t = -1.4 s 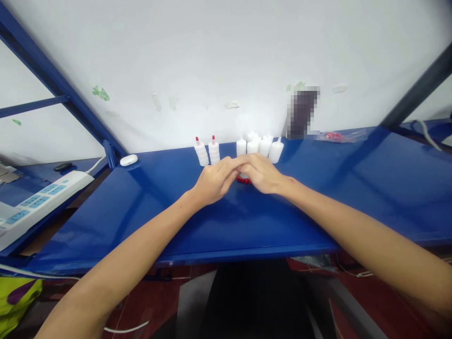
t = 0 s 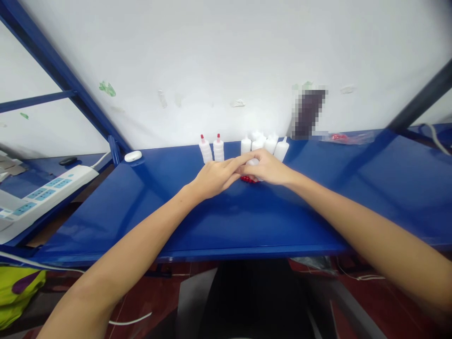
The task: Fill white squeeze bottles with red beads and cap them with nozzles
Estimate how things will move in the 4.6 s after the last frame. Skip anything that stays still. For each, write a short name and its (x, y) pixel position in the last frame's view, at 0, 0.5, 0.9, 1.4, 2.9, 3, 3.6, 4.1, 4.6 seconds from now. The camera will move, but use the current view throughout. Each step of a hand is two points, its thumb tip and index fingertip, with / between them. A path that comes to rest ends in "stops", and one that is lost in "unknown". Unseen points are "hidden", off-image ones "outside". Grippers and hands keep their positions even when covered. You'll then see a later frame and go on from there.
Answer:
white squeeze bottle: (252, 163) (254, 163) (254, 158) (252, 168) (249, 180) (249, 184) (249, 189) (252, 193) (251, 179)
left hand: (239, 173)/(250, 156) (240, 165)/(239, 157) (240, 163)/(237, 161) (242, 170)/(243, 170) (237, 158)/(244, 156) (239, 160)/(247, 159) (259, 178)/(252, 161) (262, 186)/(258, 169) (245, 171)/(247, 165)
right hand: (236, 173)/(239, 175) (240, 160)/(240, 169) (235, 161)/(246, 165) (237, 169)/(247, 176) (238, 164)/(241, 185) (236, 165)/(239, 188) (242, 170)/(240, 187) (237, 179)/(253, 192) (239, 167)/(238, 172)

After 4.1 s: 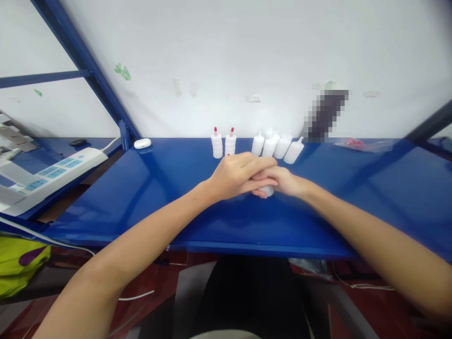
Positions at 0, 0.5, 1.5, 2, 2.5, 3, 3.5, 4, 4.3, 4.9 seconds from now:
white squeeze bottle: (266, 189) (267, 175) (229, 158) stops
white squeeze bottle: (282, 147) (282, 147) (282, 152) (275, 154) (278, 157) (275, 159) (271, 155) stops
left hand: (275, 183)/(274, 166) (258, 167)/(261, 161) (227, 153)/(224, 158) (229, 153)/(226, 154) (250, 174)/(254, 172) (249, 175)/(254, 174) (248, 176)/(251, 176) (251, 179)/(252, 179) stops
right hand: (250, 174)/(266, 189) (254, 162)/(252, 167) (275, 140)/(273, 141) (264, 152)/(263, 152) (268, 149)/(271, 157) (266, 152)/(267, 150) (261, 155)/(261, 143) (259, 154)/(259, 147) (258, 154)/(257, 148) (258, 155)/(256, 149)

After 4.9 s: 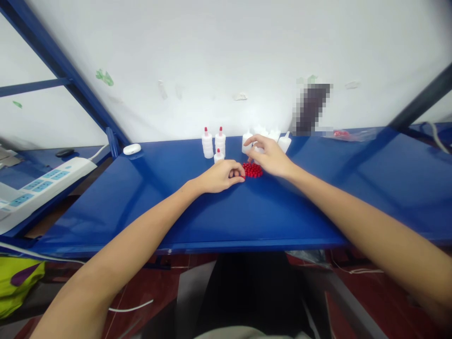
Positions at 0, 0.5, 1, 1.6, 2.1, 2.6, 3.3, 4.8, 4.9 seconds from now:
white squeeze bottle: (258, 152) (261, 150) (257, 158) (251, 154) (251, 155) (247, 148) (241, 139) (255, 154) (255, 154)
small red nozzle cap: (243, 178) (243, 178) (243, 150) hidden hidden hidden (229, 136) (218, 144) (218, 145)
left hand: (245, 180)/(244, 179) (244, 180)/(245, 179) (243, 154)/(243, 154) (244, 159)/(246, 159) (244, 161)/(247, 161) (247, 162)/(252, 159) (233, 140)/(230, 139) (217, 146)/(220, 143) (218, 145)/(220, 141)
right hand: (247, 153)/(245, 147) (247, 146)/(250, 144) (249, 142)/(248, 162) (241, 155)/(245, 161) (243, 157)/(244, 162) (247, 157)/(247, 163) (251, 146)/(245, 145) (253, 151)/(253, 160) (253, 152)/(251, 160)

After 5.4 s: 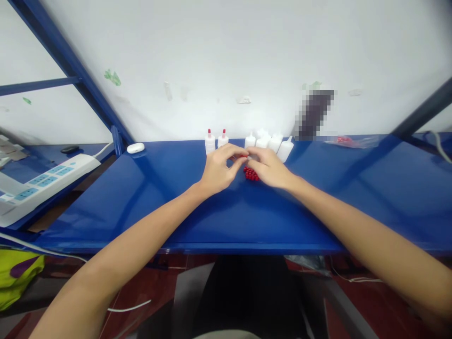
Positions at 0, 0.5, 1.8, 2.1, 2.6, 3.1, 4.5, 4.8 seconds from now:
small red nozzle cap: (246, 156) hidden (216, 138) (218, 139) (222, 140) (248, 157) (218, 133) hidden
left hand: (245, 157)/(248, 157) (245, 160)/(250, 160) (217, 139)/(217, 136) (221, 143)/(225, 141) (222, 140)/(225, 139) (246, 159)/(252, 157) (222, 134)/(217, 135) (220, 138)/(219, 138)
right hand: (246, 161)/(242, 163) (248, 164)/(237, 160) (253, 151)/(242, 154) (245, 153)/(240, 150) (241, 153)/(235, 149) (244, 157)/(234, 156) (284, 127)/(287, 115) (283, 135)/(291, 124)

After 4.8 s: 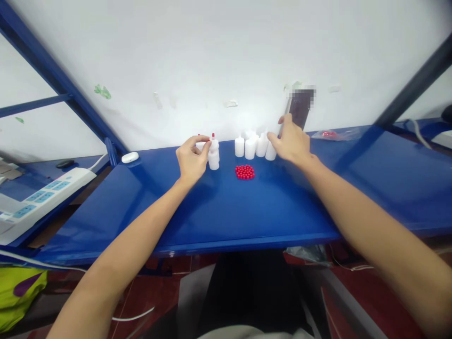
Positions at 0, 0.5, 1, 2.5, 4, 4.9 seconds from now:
white squeeze bottle: (214, 160) (214, 160) (210, 161) (201, 157) stops
white squeeze bottle: (271, 151) (273, 150) (272, 150) (260, 160) stops
left hand: (210, 143)/(209, 142) (211, 140)/(213, 139) (207, 145)/(212, 143) (237, 176)/(245, 176) (242, 180)/(248, 180) (243, 182)/(246, 182)
right hand: (270, 134)/(277, 123) (269, 138)/(273, 136) (274, 137)/(275, 138) (261, 152)/(267, 152) (254, 160)/(255, 163) (253, 161)/(255, 164)

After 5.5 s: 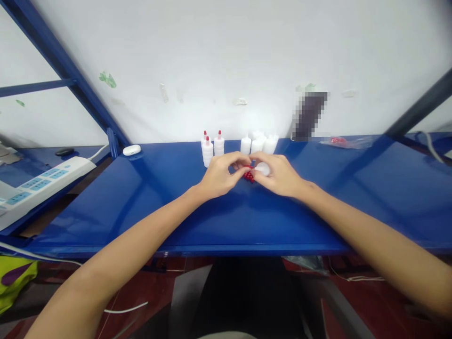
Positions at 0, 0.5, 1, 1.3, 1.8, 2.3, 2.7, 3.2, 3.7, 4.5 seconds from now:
white squeeze bottle: (262, 169) (260, 171) (262, 173) (263, 173) (250, 157) (234, 163) (231, 167) stops
small red nozzle cap: (248, 169) hidden hidden hidden (241, 156) (231, 160) stops
left hand: (249, 169)/(250, 167) (252, 170)/(256, 171) (252, 173)/(258, 173) (254, 174)/(259, 173) (243, 160)/(244, 158) (230, 161)/(234, 161) (228, 162)/(233, 159) (256, 174)/(261, 174) (255, 177)/(264, 175) (256, 182)/(265, 181)
right hand: (252, 173)/(247, 167) (251, 177)/(253, 174) (249, 172)/(258, 179) (251, 172)/(257, 180) (263, 156)/(260, 155) (261, 158)/(259, 163) (258, 160)/(259, 167) (258, 169)/(259, 181) (249, 175)/(254, 180) (253, 181)/(258, 182)

